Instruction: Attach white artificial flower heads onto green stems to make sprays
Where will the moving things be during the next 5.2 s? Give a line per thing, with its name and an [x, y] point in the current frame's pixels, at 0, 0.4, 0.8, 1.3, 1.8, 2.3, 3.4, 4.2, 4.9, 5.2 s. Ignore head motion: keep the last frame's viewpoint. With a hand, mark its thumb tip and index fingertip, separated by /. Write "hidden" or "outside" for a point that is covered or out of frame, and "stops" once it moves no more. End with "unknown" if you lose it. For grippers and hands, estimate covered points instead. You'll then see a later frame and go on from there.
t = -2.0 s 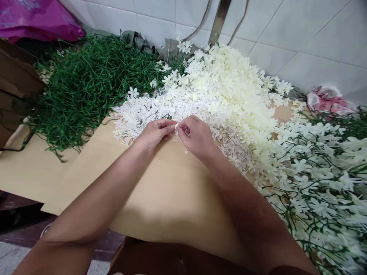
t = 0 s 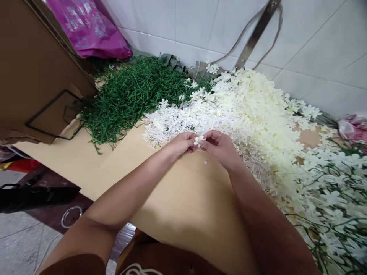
white flower head: [198, 141] [200, 141] [199, 139] [207, 140] [202, 143] [198, 147] [201, 145] [196, 147] [199, 146] [200, 146]
forked green stem: hidden hidden hidden [185, 127] [188, 159] [184, 160] [185, 161] [191, 159] [185, 160] [184, 160]
left hand: [203, 141]/[197, 142] [168, 113]/[170, 113] [162, 93]/[160, 93] [191, 120]/[182, 123] [198, 146]/[196, 149] [198, 148]/[192, 150] [199, 141]/[191, 149] [194, 144]/[190, 151] [195, 146]/[194, 151] [196, 146]/[193, 153]
right hand: [196, 143]/[203, 141] [199, 138]/[205, 140] [197, 138]/[200, 139] [207, 140]/[208, 139] [203, 144]/[206, 143] [197, 148]/[201, 148] [200, 145]/[203, 146] [193, 148]/[200, 148] [198, 147]/[200, 146] [198, 146]/[199, 145]

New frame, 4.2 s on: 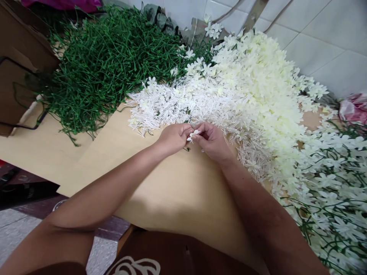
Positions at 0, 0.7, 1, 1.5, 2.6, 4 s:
forked green stem: [186, 147] [180, 150] stops
left hand: [191, 131]/[185, 139] [192, 133]/[191, 140] [192, 133]/[190, 141] [194, 131]/[184, 140] [200, 129]/[185, 138] [192, 135]/[184, 144]

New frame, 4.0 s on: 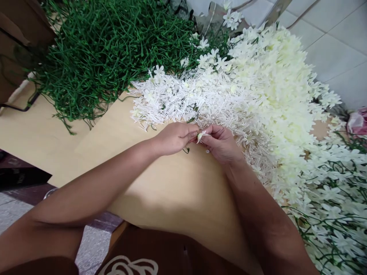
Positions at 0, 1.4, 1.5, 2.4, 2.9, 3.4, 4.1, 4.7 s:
white flower head: [201, 137] [214, 175] [208, 176] [202, 178] stops
forked green stem: [186, 149] [193, 169] [188, 167] [182, 164] stops
white flower head: hidden hidden hidden hidden [209, 96] [205, 123] [209, 124] [209, 123]
white plastic stamen: hidden hidden hidden [255, 106] [243, 106] hidden hidden hidden
left hand: [199, 134]/[190, 143] [195, 163]/[196, 156] [191, 162]/[192, 157] [210, 80]/[208, 77] [209, 96]/[210, 96] [205, 122]/[205, 117] [204, 125]/[208, 122] [207, 128]/[208, 120]
right hand: [199, 137]/[204, 138] [214, 127]/[207, 123] [209, 122]/[203, 119] [251, 106]/[254, 109] [239, 110]/[239, 110] [213, 124]/[212, 129] [212, 129]/[214, 136] [210, 125]/[213, 134]

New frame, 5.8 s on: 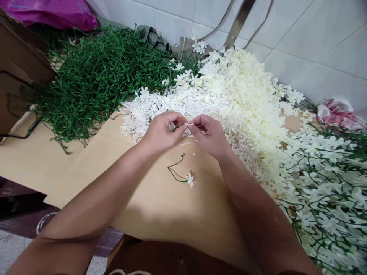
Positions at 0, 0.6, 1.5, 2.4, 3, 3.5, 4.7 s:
left hand: [188, 127]/[185, 127] [186, 124]/[185, 124] [183, 125]/[183, 127] [175, 126]/[172, 130] [186, 126]/[182, 128] [181, 128]/[179, 131] [191, 124]/[186, 124]
right hand: [185, 125]/[190, 128] [186, 124]/[190, 128] [189, 127]/[190, 134] [184, 128]/[188, 138] [188, 127]/[192, 135] [185, 128]/[190, 136] [186, 123]/[192, 133]

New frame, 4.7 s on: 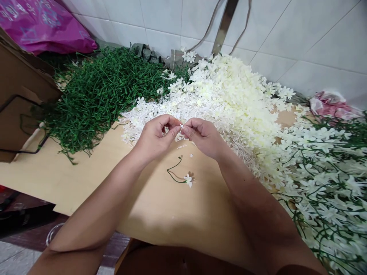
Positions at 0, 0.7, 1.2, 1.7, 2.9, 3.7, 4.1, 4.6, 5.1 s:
white flower head: [188, 180] [188, 180] [188, 180] [188, 180] [163, 157] [162, 157] [171, 158] [174, 162] [174, 161]
forked green stem: [169, 171] [169, 171] [169, 171] [169, 171] [171, 145] [170, 145] [183, 146] [186, 150] [186, 148]
white plastic stamen: [181, 127] [182, 246] stops
left hand: [183, 127]/[179, 128] [180, 135]/[179, 137] [185, 156]/[180, 155] [186, 167]/[181, 164] [173, 121]/[173, 122] [191, 97]/[190, 98] [207, 117]/[193, 120] [204, 122]/[198, 123] [204, 120]/[201, 119]
right hand: [178, 127]/[185, 136] [194, 170]/[194, 177] [206, 127]/[203, 130] [209, 131]/[208, 129] [224, 123]/[220, 121] [223, 118]/[224, 121] [208, 123]/[209, 124] [207, 125]/[206, 128] [206, 122]/[206, 126]

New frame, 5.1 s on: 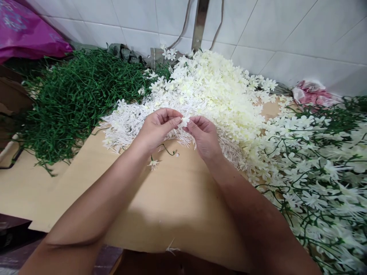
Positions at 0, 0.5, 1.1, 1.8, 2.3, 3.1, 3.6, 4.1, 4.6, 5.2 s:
white flower head: [153, 163] [153, 164] [153, 156] [153, 148] [160, 163] [167, 162] [168, 161] [165, 162] [170, 165] [173, 162]
forked green stem: [166, 148] [159, 150] [165, 142] [135, 156] [134, 175] [143, 168] [145, 167] [145, 167] [153, 165] [157, 162]
white flower head: [185, 121] [179, 125] [175, 147] outside [162, 150] [170, 145] [169, 146] [168, 148] [169, 150] [171, 149]
left hand: [183, 118]/[180, 117] [181, 125]/[173, 127] [164, 139]/[164, 142] [148, 131]/[154, 132] [162, 146]/[160, 154] [169, 146]/[164, 155] [169, 145]/[163, 155] [168, 147]/[165, 155] stops
right hand: [183, 119]/[186, 123] [177, 126]/[183, 127] [176, 152]/[180, 150] outside [156, 154]/[168, 151] [167, 147]/[176, 146] [167, 147]/[176, 146] [163, 150]/[171, 149] [165, 152]/[175, 151] [168, 150]/[177, 151]

